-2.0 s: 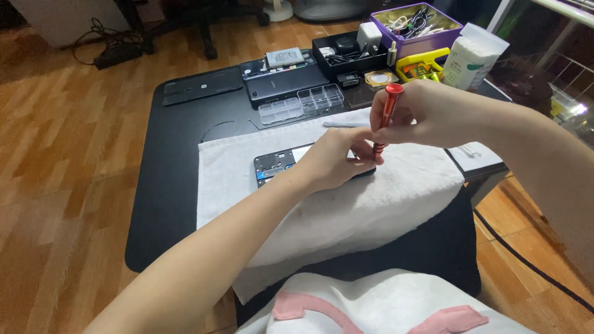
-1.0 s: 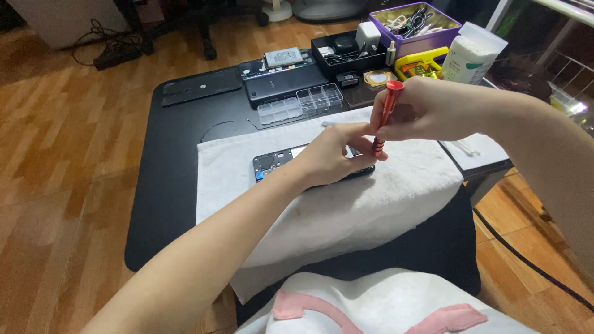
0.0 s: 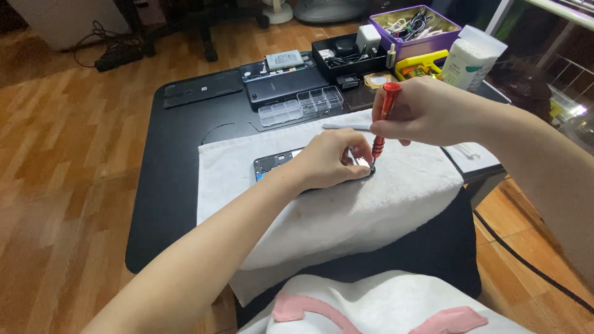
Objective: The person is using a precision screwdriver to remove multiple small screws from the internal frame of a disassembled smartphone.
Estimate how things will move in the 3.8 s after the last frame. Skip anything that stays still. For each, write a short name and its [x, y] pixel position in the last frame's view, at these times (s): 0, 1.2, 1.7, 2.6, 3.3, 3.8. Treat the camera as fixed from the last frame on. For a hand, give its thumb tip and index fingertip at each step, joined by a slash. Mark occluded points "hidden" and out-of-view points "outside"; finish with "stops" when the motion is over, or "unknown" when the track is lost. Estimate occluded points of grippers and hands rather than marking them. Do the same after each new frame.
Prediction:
red precision screwdriver: [383, 125] [400, 88] [403, 112] [399, 118] [389, 120] [377, 125]
left hand: [368, 171]/[369, 163] [315, 109]/[313, 111] [305, 100]/[311, 105] [345, 157]/[344, 134] [348, 171]/[347, 152] [349, 142]/[353, 109]
right hand: [371, 129]/[383, 138] [387, 87]/[390, 87] [389, 105]/[383, 117] [389, 113]/[397, 118] [369, 126]/[387, 138] [364, 137]/[371, 144]

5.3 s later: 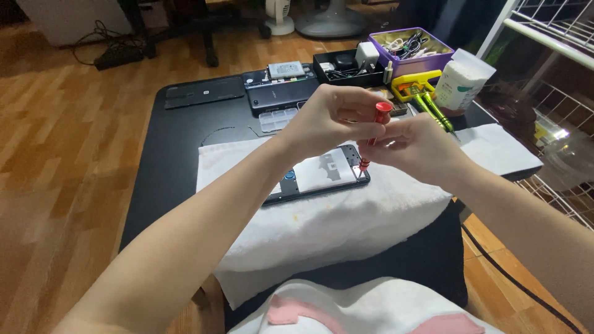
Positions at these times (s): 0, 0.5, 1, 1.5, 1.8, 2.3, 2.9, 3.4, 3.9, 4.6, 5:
left hand: [386, 135]/[396, 105] [392, 131]/[390, 107] [307, 118]/[309, 116] [307, 140]/[312, 141] [305, 143]/[312, 143] stops
right hand: [363, 158]/[360, 140] [362, 152]/[366, 140] [367, 157]/[381, 95] [361, 148]/[381, 101] [359, 143]/[383, 97] [362, 145]/[375, 100] [360, 143]/[378, 97] [359, 145]/[384, 99] [363, 142]/[379, 99] [365, 140]/[384, 100] [367, 141]/[384, 103]

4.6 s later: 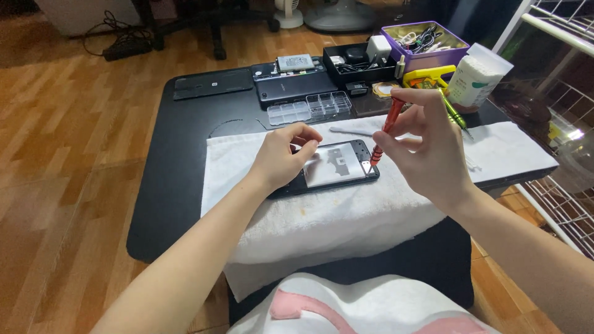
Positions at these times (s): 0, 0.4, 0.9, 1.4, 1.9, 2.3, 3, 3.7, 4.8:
left hand: [314, 143]/[321, 144] [314, 143]/[320, 145] [314, 144]/[321, 145] [315, 144]/[321, 145] [314, 143]/[321, 145] [314, 144]/[321, 144] [315, 144]/[321, 146] [318, 149]/[322, 146] [295, 196]/[295, 156]
right hand: [374, 137]/[395, 97] [377, 138]/[395, 100] [370, 143]/[393, 94] [370, 147]/[394, 100] [368, 155]/[391, 96] [363, 162]/[395, 101] [364, 164]/[385, 101] [368, 164]/[386, 99] [364, 155]/[388, 100]

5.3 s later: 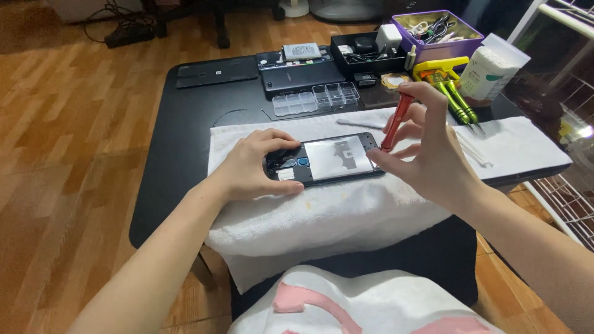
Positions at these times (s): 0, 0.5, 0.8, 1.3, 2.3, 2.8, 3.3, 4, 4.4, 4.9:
red precision screwdriver: [394, 127] [393, 122] [393, 125] [386, 124] [392, 122] [395, 112] [399, 118] [400, 121] [400, 122] [405, 118]
right hand: [369, 155]/[399, 93] [378, 150]/[394, 89] [368, 154]/[396, 93] [380, 150]/[389, 88] [387, 144]/[397, 86] [388, 125]/[410, 66] [392, 135]/[408, 83] [393, 138]/[412, 86] [392, 141]/[409, 89] [396, 133]/[417, 83]

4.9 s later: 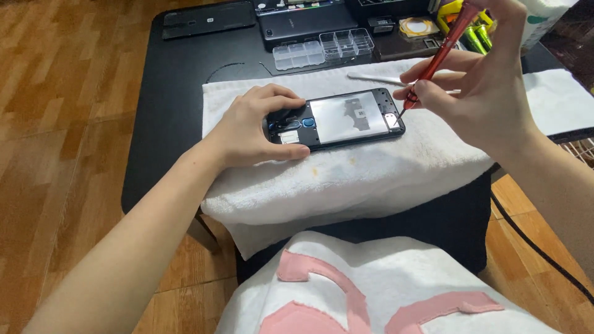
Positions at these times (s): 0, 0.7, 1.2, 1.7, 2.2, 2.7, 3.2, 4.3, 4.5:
red precision screwdriver: [435, 62] [424, 71] [424, 69] [423, 70] [429, 68] [461, 64] [465, 69] [438, 71] [434, 71]
left hand: [304, 152]/[305, 105] [304, 153]/[305, 105] [304, 153]/[304, 107] [304, 154]/[304, 106] [305, 153]/[305, 105] [392, 141]/[386, 133] [389, 136]/[384, 134] [305, 149]/[301, 99] [305, 155]/[305, 109]
right hand: [421, 83]/[459, 12] [407, 98]/[439, 29] [402, 99]/[441, 26] [416, 96]/[436, 26] [419, 90]/[449, 18] [451, 83]/[487, 13] [456, 85]/[495, 20] [427, 92]/[462, 29] [424, 93]/[457, 29]

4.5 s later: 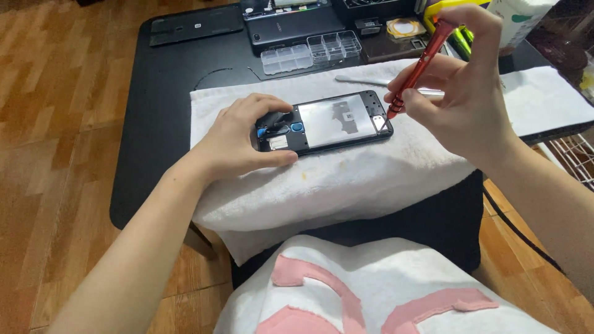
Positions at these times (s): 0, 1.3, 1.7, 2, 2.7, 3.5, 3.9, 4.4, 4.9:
red precision screwdriver: [416, 72] [408, 68] [406, 70] [404, 69] [410, 70] [404, 73] [400, 76] [401, 75] [411, 71]
right hand: [408, 94]/[436, 30] [392, 87]/[420, 26] [385, 93]/[419, 28] [385, 90]/[412, 28] [385, 93]/[425, 32] [385, 91]/[414, 33] [376, 97]/[409, 36] [389, 87]/[410, 33] [402, 79]/[424, 30]

